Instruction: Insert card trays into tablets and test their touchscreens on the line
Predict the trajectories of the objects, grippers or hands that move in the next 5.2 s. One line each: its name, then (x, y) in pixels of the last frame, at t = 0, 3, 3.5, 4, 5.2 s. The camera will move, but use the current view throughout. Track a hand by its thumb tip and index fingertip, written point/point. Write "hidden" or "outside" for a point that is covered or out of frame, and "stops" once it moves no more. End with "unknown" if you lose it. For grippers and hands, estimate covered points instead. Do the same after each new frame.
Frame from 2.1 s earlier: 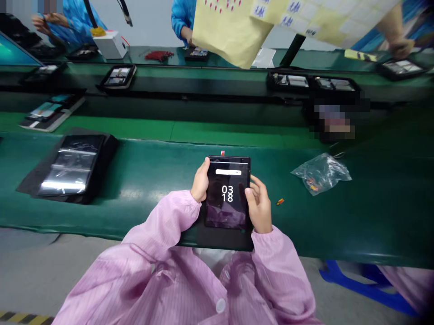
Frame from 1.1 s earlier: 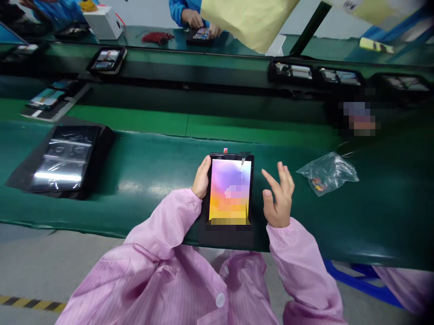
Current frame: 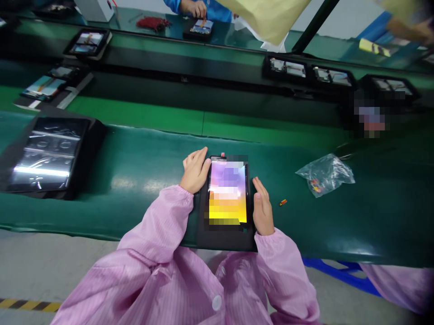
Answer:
small red and white card tray: (223, 155) hidden hidden (214, 159) (214, 156)
left hand: (209, 160)/(210, 148) outside (136, 195)/(117, 170) (199, 182)/(196, 168) (203, 153)/(208, 161)

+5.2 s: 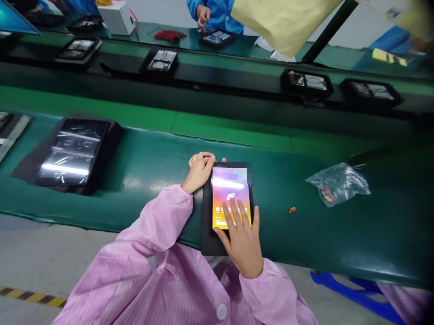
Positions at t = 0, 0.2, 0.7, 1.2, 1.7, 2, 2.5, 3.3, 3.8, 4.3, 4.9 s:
black tablet with colourful screen: (231, 197) (232, 197) (237, 187) (237, 171) (235, 169) (236, 168) (238, 169) (236, 170) (238, 172) (241, 185) (242, 184)
small red and white card tray: (224, 160) (225, 158) (235, 143) (234, 128) (232, 128) (233, 128) (234, 129) (231, 128) (236, 128) (245, 147) (247, 147)
left hand: (213, 157)/(217, 164) (215, 156)/(220, 162) (217, 140)/(225, 151) (217, 125)/(225, 134) (216, 125)/(223, 135) (215, 126)/(223, 134) (215, 127)/(223, 134) (215, 126)/(223, 136) (218, 126)/(225, 137) (226, 139)/(232, 152) (225, 141)/(230, 154)
right hand: (215, 226)/(222, 202) (224, 235)/(226, 211) (249, 227)/(258, 195) (215, 202)/(226, 178) (221, 209)/(228, 186) (217, 179)/(241, 158) (199, 192)/(219, 169) (206, 194)/(232, 173) (250, 200)/(252, 179) (253, 148)/(252, 150) (252, 145)/(251, 152)

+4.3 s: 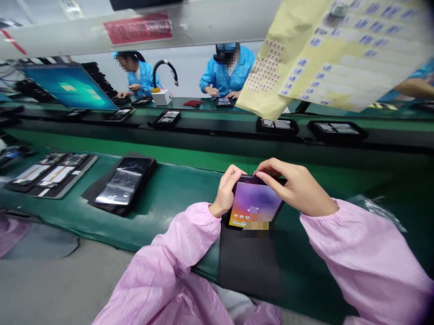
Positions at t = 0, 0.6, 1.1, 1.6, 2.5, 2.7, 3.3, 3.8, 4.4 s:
small red and white card tray: (253, 174) (255, 175) (254, 176) (254, 176) (254, 176) (254, 176) (254, 176) (254, 175) (301, 207)
left hand: (239, 169)/(244, 179) (238, 171)/(243, 180) (240, 170)/(244, 181) (240, 170)/(244, 181) (240, 170)/(244, 181) (240, 170)/(243, 181) (240, 169)/(244, 181) (240, 168)/(244, 181) (228, 179)/(242, 186)
right hand: (258, 175)/(259, 177) (258, 173)/(258, 178) (257, 173)/(259, 177) (256, 174)/(259, 177) (255, 174)/(260, 176) (254, 174)/(259, 178) (255, 174)/(257, 178) (254, 173)/(258, 176) (307, 202)/(306, 207)

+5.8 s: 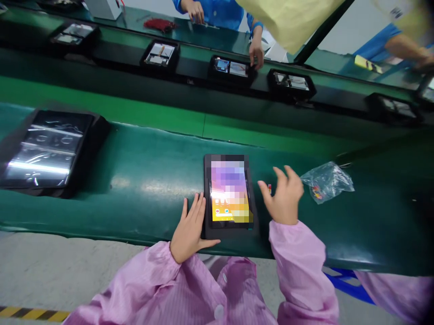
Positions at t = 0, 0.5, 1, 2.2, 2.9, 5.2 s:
black tablet with glossy screen: (47, 150) (47, 150) (47, 150) (55, 151) (222, 204) (235, 181)
black foam pad: (78, 167) (78, 167) (78, 167) (50, 185) (217, 250) (214, 226)
left hand: (221, 240)/(206, 198) (218, 238)/(207, 200) (218, 236)/(209, 197) outside/(5, 142) (208, 214)/(194, 211) (214, 194)/(198, 150)
right hand: (259, 182)/(271, 169) (210, 221)/(220, 193) (235, 240)/(258, 203) (56, 151)/(90, 145) (232, 219)/(245, 198) unknown

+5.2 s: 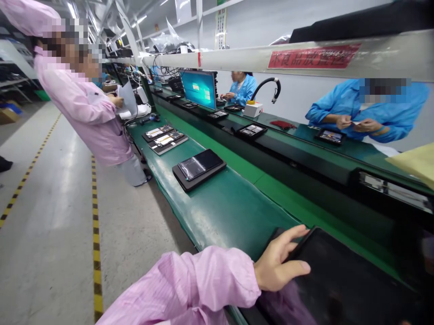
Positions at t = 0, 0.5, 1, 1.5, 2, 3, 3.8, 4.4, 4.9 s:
black tablet with glossy screen: (349, 284) (339, 300) (363, 319) (371, 324) (358, 313) (356, 304) (351, 298) (349, 293) (349, 291)
small red and white card tray: outside outside outside outside (399, 296) (365, 280) (360, 264) stops
left hand: (318, 275)/(305, 225) (351, 290)/(364, 282) (388, 308)/(387, 302) (408, 306)/(399, 304) (354, 268)/(372, 271) (350, 266)/(364, 268) (353, 251)/(361, 251) (355, 251)/(360, 250) (358, 252)/(362, 251)

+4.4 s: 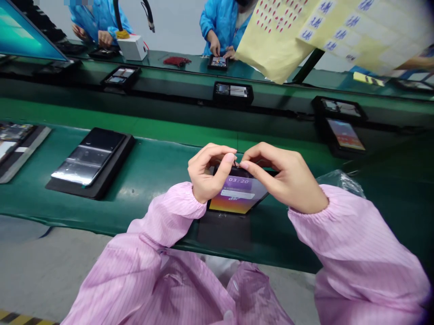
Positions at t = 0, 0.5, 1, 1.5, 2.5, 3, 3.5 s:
black tablet with glossy screen: (237, 190) (237, 190) (238, 190) (236, 188) (240, 181) (241, 187) (257, 214)
small red and white card tray: (237, 163) (238, 162) (237, 164) (238, 164) (244, 149) stops
black foam pad: (224, 230) (224, 230) (224, 230) (224, 230) (224, 230) (228, 217) (233, 193)
left hand: (232, 157)/(235, 153) (233, 156)/(236, 153) (234, 157)/(238, 153) (233, 162)/(238, 158) (232, 140)/(233, 140) (236, 149)/(237, 149) (242, 216)/(244, 212)

